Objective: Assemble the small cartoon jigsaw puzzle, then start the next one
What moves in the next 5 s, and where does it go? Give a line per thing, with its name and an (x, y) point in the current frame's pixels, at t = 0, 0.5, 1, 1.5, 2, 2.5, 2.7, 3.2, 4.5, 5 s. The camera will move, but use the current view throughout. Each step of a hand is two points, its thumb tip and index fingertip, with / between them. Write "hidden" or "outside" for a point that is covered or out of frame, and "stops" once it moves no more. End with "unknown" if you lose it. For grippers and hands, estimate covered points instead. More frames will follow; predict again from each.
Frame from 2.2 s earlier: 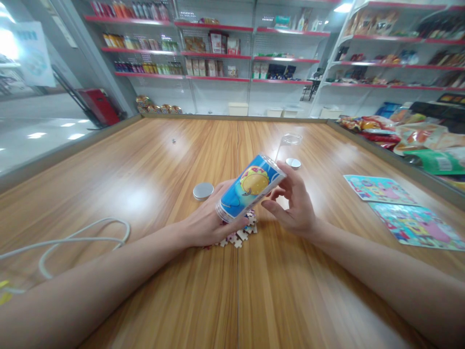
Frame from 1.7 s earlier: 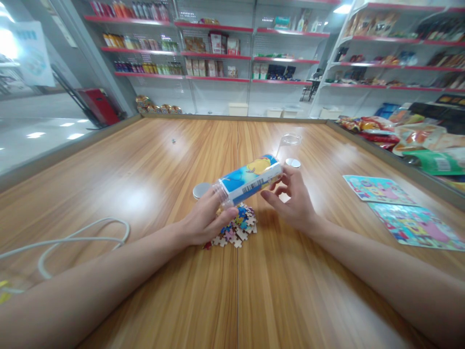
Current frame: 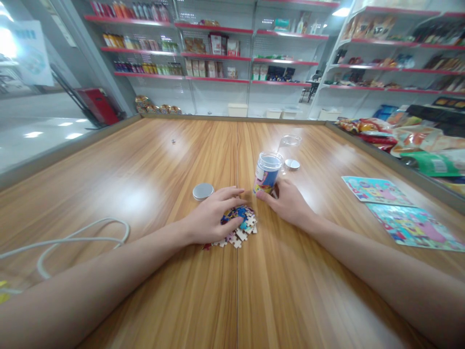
pile of colourful jigsaw pieces: (237, 227) (240, 226) (240, 231) (238, 232) stops
left hand: (241, 218)/(251, 203) (246, 226)/(254, 200) (251, 244)/(253, 195) (249, 248)/(245, 195) (241, 217)/(241, 193) (245, 227)/(243, 192) (243, 226)/(243, 192) (233, 218)/(252, 216) (230, 207)/(242, 210) (236, 210)/(243, 211)

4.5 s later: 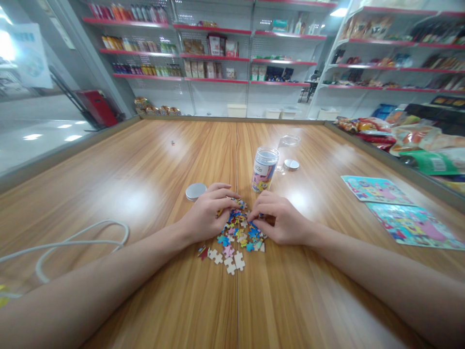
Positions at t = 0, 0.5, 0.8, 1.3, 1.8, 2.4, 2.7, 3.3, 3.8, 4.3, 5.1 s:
left hand: (229, 208)/(242, 211) (235, 211)/(243, 211) (238, 209)/(248, 207) (237, 218)/(240, 219) (240, 222)/(242, 219) (238, 222)/(245, 219) (241, 223)/(242, 223) (238, 226)/(243, 228) (237, 227)/(243, 230) (235, 226)/(242, 231) (236, 213)/(243, 209)
right hand: (256, 221)/(250, 224) (251, 223)/(246, 221) (252, 225)/(249, 226) (251, 226)/(248, 225) (249, 230)/(247, 223) (253, 214)/(255, 218) (250, 220)/(249, 220) (253, 226)/(254, 219) (255, 225)/(253, 218) (259, 222)/(256, 221) (251, 217)/(248, 211)

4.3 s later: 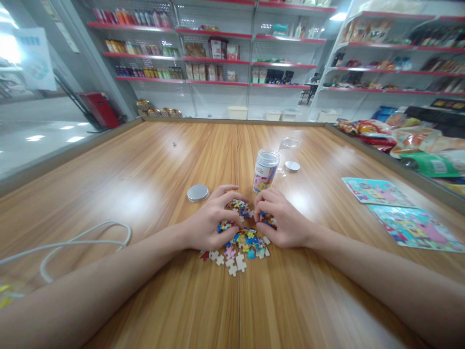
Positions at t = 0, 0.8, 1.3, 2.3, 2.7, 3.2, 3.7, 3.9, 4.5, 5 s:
left hand: (237, 228)/(243, 232) (237, 214)/(244, 210) (240, 220)/(248, 217) (240, 220)/(248, 212) (239, 218)/(244, 212) (240, 215)/(237, 216) (239, 208)/(240, 213) (241, 210)/(241, 214) (240, 215)/(240, 220) (232, 213)/(231, 209)
right hand: (261, 223)/(257, 222) (252, 218)/(250, 212) (252, 215)/(252, 215) (260, 218)/(268, 225) (247, 223)/(248, 216) (253, 210)/(256, 213) (248, 221)/(248, 219) (250, 219)/(250, 219) (254, 210)/(256, 214) (253, 222)/(251, 217)

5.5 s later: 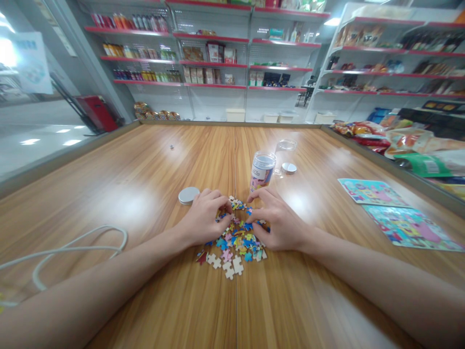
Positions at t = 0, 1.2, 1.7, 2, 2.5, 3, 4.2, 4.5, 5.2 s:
left hand: (230, 215)/(230, 214) (230, 220)/(243, 224) (224, 207)/(235, 206) (226, 208)/(234, 209) (229, 209)/(237, 209) (233, 217)/(245, 211) (231, 213)/(239, 215) (223, 202)/(230, 198) (221, 206)/(234, 209)
right hand: (254, 224)/(249, 225) (251, 226)/(246, 223) (250, 221)/(240, 212) (251, 220)/(242, 218) (253, 215)/(245, 215) (251, 220)/(244, 221) (249, 215)/(245, 213) (249, 215)/(245, 216) (245, 230)/(235, 218)

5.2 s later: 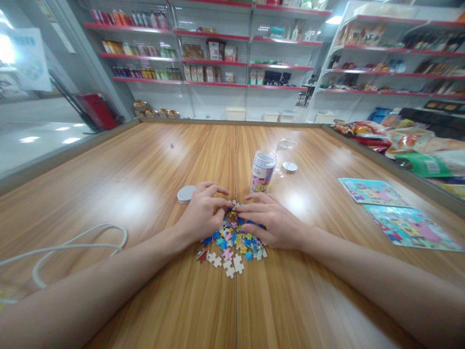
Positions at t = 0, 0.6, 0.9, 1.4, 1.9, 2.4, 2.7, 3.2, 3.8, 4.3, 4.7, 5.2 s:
left hand: (222, 205)/(235, 208) (219, 206)/(228, 216) (220, 209)/(238, 209) (219, 206)/(235, 208) (217, 206)/(228, 215) (218, 208)/(231, 213) (219, 207)/(234, 206) (221, 207)/(234, 216) (218, 212)/(240, 215) (218, 210)/(240, 212) (228, 208)/(240, 202) (233, 209)/(236, 208)

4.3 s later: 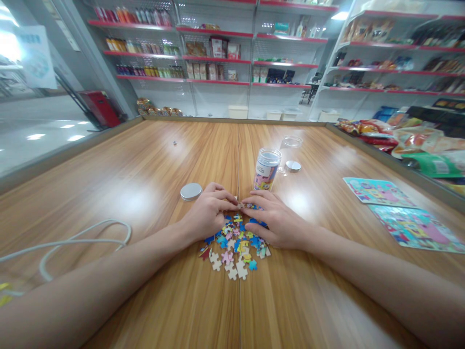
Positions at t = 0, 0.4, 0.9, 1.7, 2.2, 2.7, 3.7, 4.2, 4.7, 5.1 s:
left hand: (221, 208)/(243, 210) (231, 206)/(243, 200) (236, 207)/(239, 206) (234, 203)/(234, 201) (233, 195)/(238, 193) (239, 222)/(245, 197) (233, 221)/(248, 199) (229, 216)/(237, 216) (232, 215)/(236, 215) (232, 206)/(237, 208)
right hand: (247, 228)/(240, 215) (248, 224)/(240, 215) (248, 224)/(240, 214) (253, 213)/(249, 213) (258, 214)/(251, 210) (257, 228)/(248, 206) (250, 249)/(237, 240) (250, 249)/(238, 240) (252, 244)/(239, 238) (252, 238)/(241, 237)

